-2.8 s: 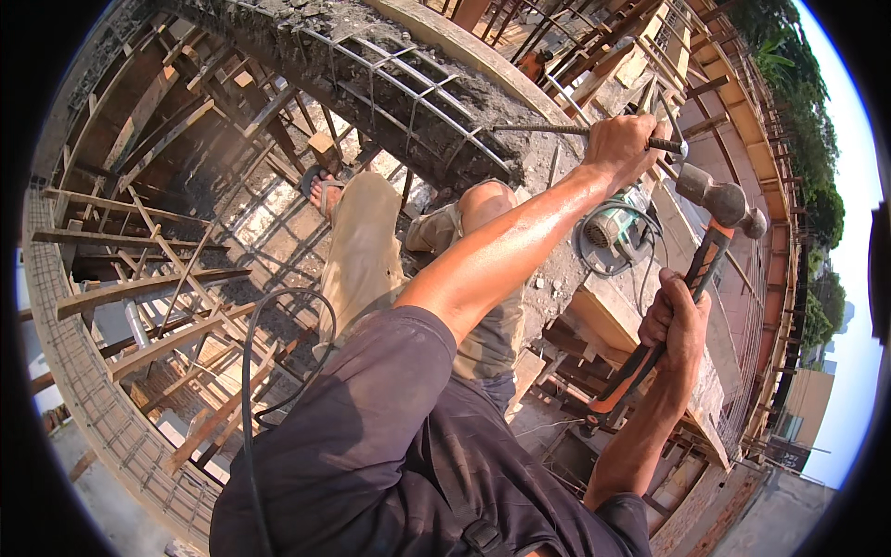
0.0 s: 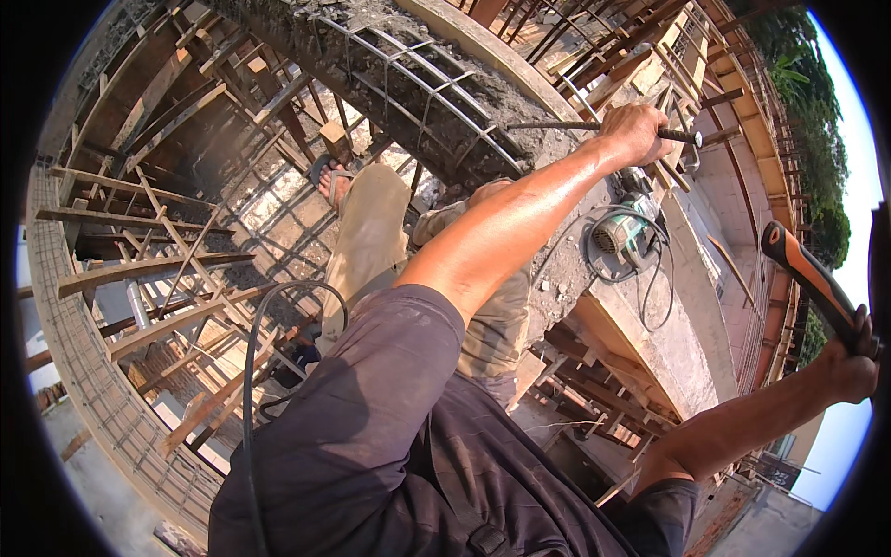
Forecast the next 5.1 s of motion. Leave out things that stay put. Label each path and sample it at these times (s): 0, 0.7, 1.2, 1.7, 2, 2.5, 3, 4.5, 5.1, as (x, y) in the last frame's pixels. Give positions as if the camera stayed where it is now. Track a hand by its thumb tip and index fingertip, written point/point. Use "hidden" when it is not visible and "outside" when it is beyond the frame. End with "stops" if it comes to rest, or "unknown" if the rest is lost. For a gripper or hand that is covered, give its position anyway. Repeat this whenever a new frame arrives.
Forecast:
hammer with orange and black handle: hidden (795, 289) (854, 331) (839, 370) (709, 260) (829, 292) (634, 330) (563, 380) (560, 362)
left hand: (672, 150)/(660, 137) (663, 147)/(657, 130) (660, 145)/(655, 133) (657, 141)/(653, 130) (661, 145)/(658, 134) (662, 143)/(658, 130) (675, 122)/(659, 124) (672, 153)/(668, 152) (680, 158)/(661, 166)

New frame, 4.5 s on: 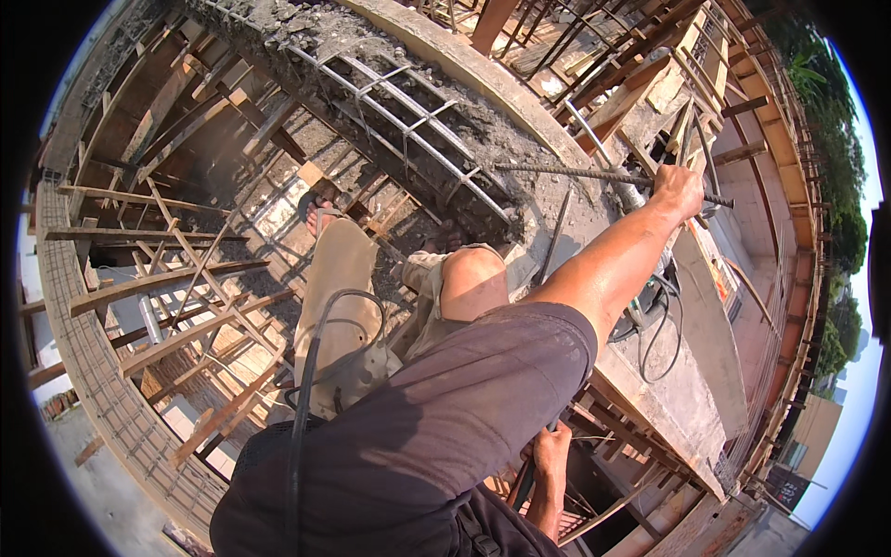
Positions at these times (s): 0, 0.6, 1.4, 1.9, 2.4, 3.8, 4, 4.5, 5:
hammer with orange and black handle: (540, 448) (539, 431) (551, 432) (681, 491) (765, 505) (644, 480) (641, 484) (653, 515) (583, 459)
long steel rebar chisel: (620, 178) (611, 201) (643, 270) (624, 223) (634, 193) (510, 341) (532, 326) (523, 277) (520, 267)
left hand: (690, 197)/(686, 193) (697, 224)/(672, 228) (724, 318)/(701, 310) (722, 261)/(697, 257) (725, 214)/(706, 209) (558, 393)/(524, 386) (607, 373)/(564, 368) (600, 300)/(566, 303) (592, 282)/(560, 287)
right hand: (533, 415)/(536, 425) (521, 424)/(528, 437) (537, 417)/(541, 434) (696, 458)/(674, 482) (812, 459)/(786, 479) (655, 447)/(648, 468) (636, 456)/(631, 476) (645, 491)/(639, 513) (561, 437)/(569, 456)

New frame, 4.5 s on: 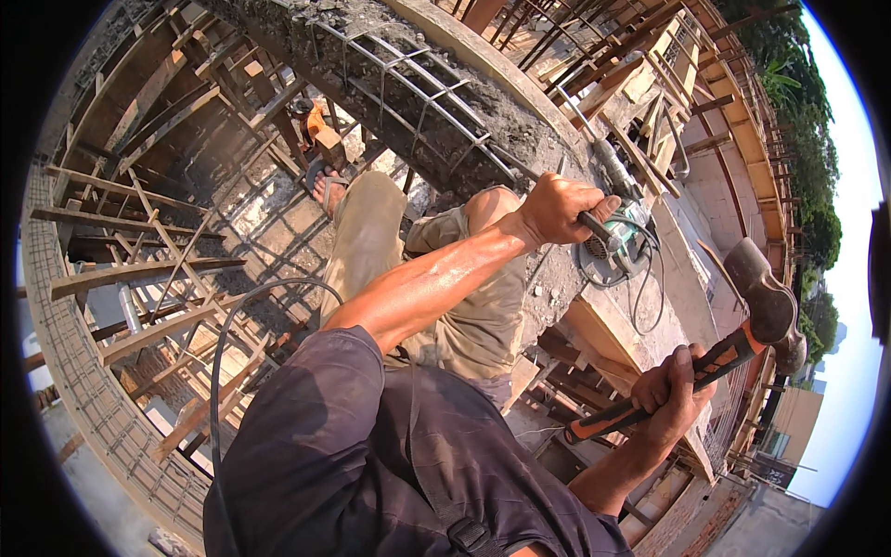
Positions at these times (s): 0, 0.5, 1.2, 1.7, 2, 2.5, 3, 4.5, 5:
hammer with orange and black handle: (696, 373) (617, 349) (676, 382) (717, 405) (618, 342) (659, 324) (745, 381) (633, 325) (626, 302)
long steel rebar chisel: (550, 192) (544, 188) (560, 194) (562, 190) (565, 184) (573, 182) (571, 176) (556, 161) (558, 163)
left hand: (611, 205)/(583, 213) (602, 195)/(576, 205) (601, 225)/(589, 224) (612, 194)/(589, 201) (613, 187)/(593, 194) (621, 189)/(601, 197) (619, 179)/(601, 185) (608, 167)/(593, 173) (608, 166)/(593, 170)
right hand: (683, 349)/(682, 378) (594, 330)/(603, 350) (663, 346)/(654, 374) (721, 373)/(702, 399) (611, 319)/(612, 341) (667, 314)/(657, 340) (770, 358)/(743, 383) (628, 303)/(629, 322) (615, 277)/(619, 294)

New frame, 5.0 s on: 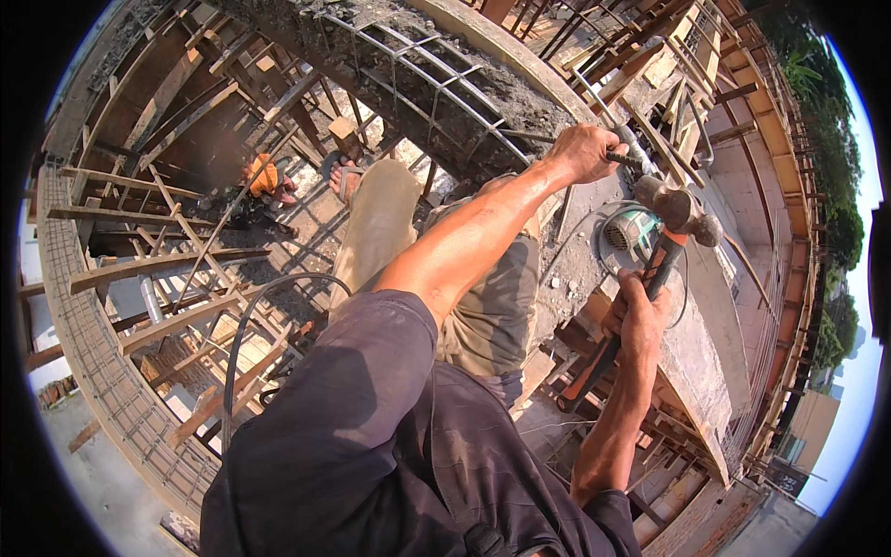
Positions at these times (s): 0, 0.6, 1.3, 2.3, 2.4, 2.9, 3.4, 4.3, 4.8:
hammer with orange and black handle: (643, 295) (639, 291) (624, 336) (596, 338) (596, 334) (740, 279) (766, 244) (623, 176) (804, 160)
long steel rebar chisel: (574, 145) (564, 143) (583, 165) (530, 95) (529, 96) (525, 97) (524, 75) (539, 76) (538, 77)
left hand: (627, 148)/(611, 153) (623, 148)/(608, 151) (630, 181)/(615, 185) (595, 66)/(578, 94) (587, 65)/(572, 94) (580, 67)/(568, 90) (576, 65)/(552, 82) (594, 95)/(584, 95) (591, 95)/(584, 86)
right hand: (631, 268)/(635, 286) (625, 269)/(630, 289) (611, 315)/(618, 335) (579, 317)/(587, 337) (580, 315)/(588, 335) (748, 214)/(730, 260) (761, 167)/(763, 228) (594, 153)/(605, 181) unknown

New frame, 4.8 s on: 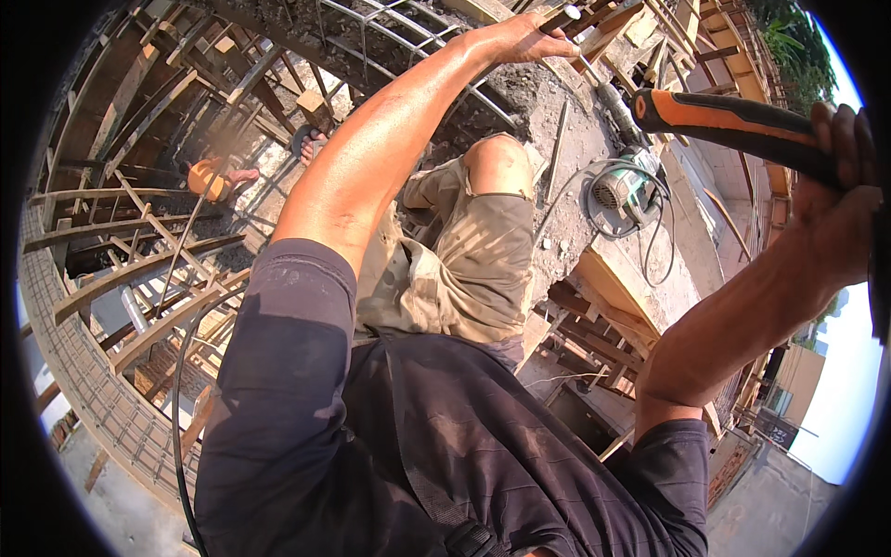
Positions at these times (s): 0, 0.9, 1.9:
hammer with orange and black handle: (814, 146) (671, 150) (818, 114)
left hand: (580, 56)/(570, 46) (565, 48)/(557, 45) (549, 47)/(557, 21)

